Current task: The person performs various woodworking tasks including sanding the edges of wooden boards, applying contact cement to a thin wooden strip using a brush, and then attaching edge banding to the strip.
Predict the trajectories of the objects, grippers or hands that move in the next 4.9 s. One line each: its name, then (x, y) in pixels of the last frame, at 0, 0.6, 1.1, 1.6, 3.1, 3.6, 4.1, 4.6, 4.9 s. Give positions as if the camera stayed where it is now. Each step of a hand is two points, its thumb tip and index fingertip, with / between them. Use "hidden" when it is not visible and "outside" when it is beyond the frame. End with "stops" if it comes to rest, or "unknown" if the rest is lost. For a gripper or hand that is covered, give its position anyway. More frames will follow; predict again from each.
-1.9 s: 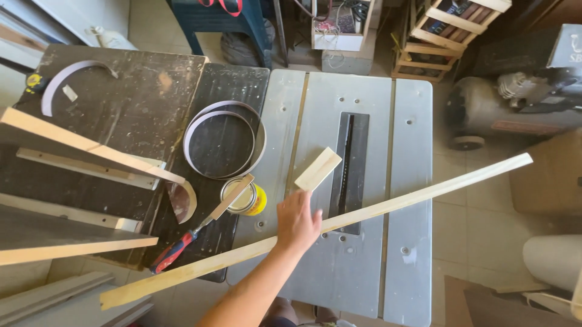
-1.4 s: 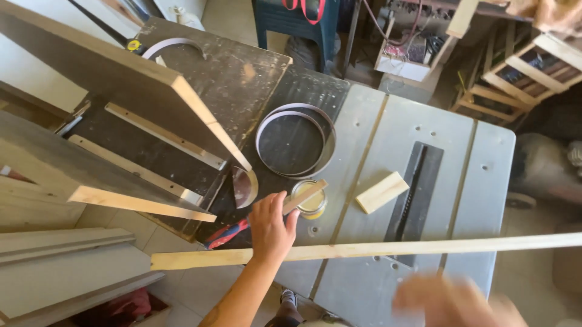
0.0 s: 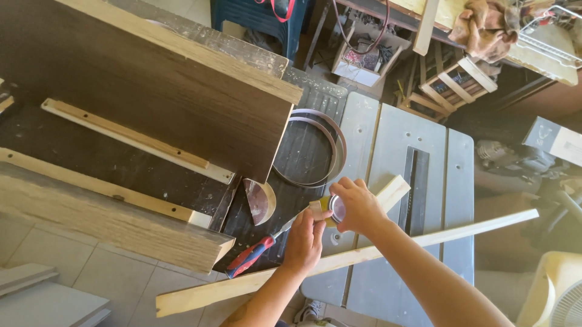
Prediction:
flat glue spreader stick: (322, 215) (319, 215) (324, 209) (325, 207) (249, 273) (256, 275) (276, 314) outside outside
round metal can lid: (337, 208) (338, 207) (351, 208) (365, 207) (392, 175) stops
edge banding strip: (333, 124) (333, 124) (333, 124) (333, 124) (343, 129) (386, 32) outside outside outside
left hand: (323, 220)/(328, 213) (322, 220)/(324, 211) (323, 219)/(321, 214) (324, 216)/(323, 210) (269, 286)/(271, 286) (267, 290)/(270, 295) (305, 300)/outside outside/(373, 320) outside
right hand: (338, 231)/(331, 196) (336, 230)/(334, 194) (341, 224)/(347, 195) (348, 221)/(365, 196) (331, 180)/(328, 175) (417, 102)/(411, 107) (538, 287)/(543, 272) outside outside

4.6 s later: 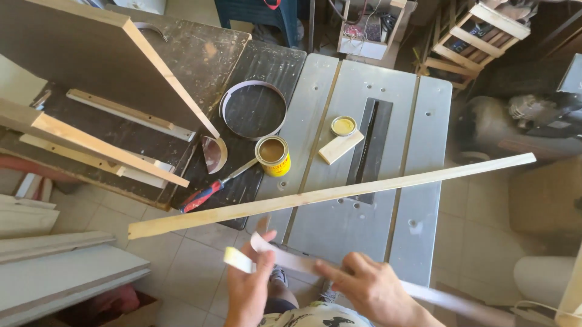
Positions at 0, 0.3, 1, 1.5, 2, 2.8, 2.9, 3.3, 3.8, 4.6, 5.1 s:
flat glue spreader stick: (239, 260) (167, 262) (227, 204) (242, 200) (244, 175) (271, 158) (269, 158) (266, 154) (263, 148) (244, 125) (252, 214)
edge banding strip: (405, 288) (350, 274) (363, 185) (372, 176) (353, 173) (368, 176) (368, 176) (369, 177) (371, 176) (366, 178) (352, 180)
left hand: (266, 251)/(271, 237) (188, 254)/(202, 247) (235, 212)/(235, 211) (253, 208)/(247, 207) (240, 186)/(234, 185) (260, 159)/(262, 163) (262, 162)/(261, 163) (258, 161)/(262, 161) (256, 156)/(260, 157) (253, 139)/(243, 127) (251, 225)/(253, 223)
right hand: (333, 281)/(320, 262) (340, 276)/(329, 253) (390, 196)/(386, 182) (339, 206)/(330, 193) (283, 219)/(271, 205) (286, 229)/(273, 207) stops

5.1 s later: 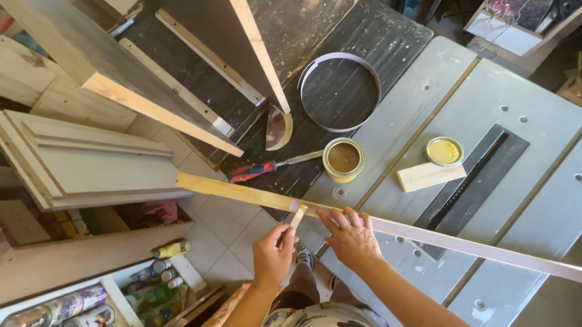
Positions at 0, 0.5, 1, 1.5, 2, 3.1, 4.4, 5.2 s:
flat glue spreader stick: (296, 219) (291, 215) (289, 213) (302, 214) (332, 224) (291, 212) (401, 238) (389, 236)
edge banding strip: (432, 238) (436, 238) (436, 238) (431, 238) (453, 244) (457, 244) (475, 250) (482, 252)
left hand: (292, 231)/(295, 228) (289, 226)/(289, 226) (288, 226)/(289, 227) (295, 231)/(297, 238) (326, 240)/(328, 247) (290, 224)/(290, 223) (390, 251)/(394, 253) (385, 251)/(386, 250)
right hand: (327, 240)/(321, 211) (330, 241)/(322, 212) (330, 242)/(322, 215) (364, 252)/(363, 226) (371, 259)/(370, 230) (404, 267)/(406, 234) (417, 268)/(421, 244) (447, 282)/(453, 250)

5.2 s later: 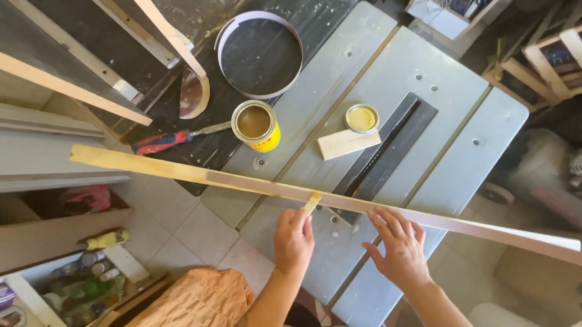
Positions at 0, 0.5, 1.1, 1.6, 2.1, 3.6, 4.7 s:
flat glue spreader stick: (311, 203) (319, 205) (347, 213) (338, 212) (323, 219) (405, 220) (439, 229)
left hand: (307, 218)/(308, 217) (319, 221)/(319, 219) (339, 227)/(340, 227) (330, 222)/(331, 222) (326, 223)/(318, 211) (402, 236)/(402, 225) (423, 247)/(433, 230)
right hand: (365, 244)/(371, 214) (389, 246)/(394, 219) (398, 254)/(398, 222) (396, 254)/(395, 220) (395, 255)/(393, 222) (434, 253)/(434, 229) (461, 259)/(466, 231)

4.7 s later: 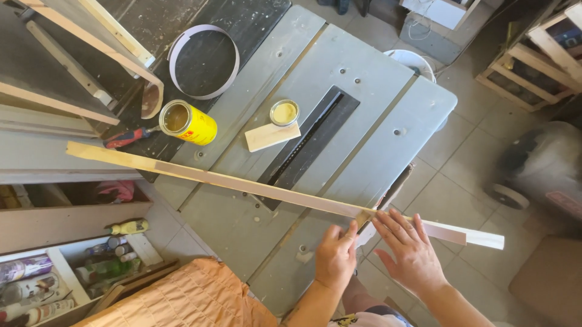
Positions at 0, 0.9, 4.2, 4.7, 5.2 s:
flat glue spreader stick: (361, 221) (364, 228) (166, 121) (154, 112) outside
edge banding strip: (314, 203) (304, 201) hidden hidden (304, 190)
left hand: (348, 238)/(351, 221) (348, 245)/(357, 224) (163, 131)/(164, 121) (151, 123)/(152, 114) outside

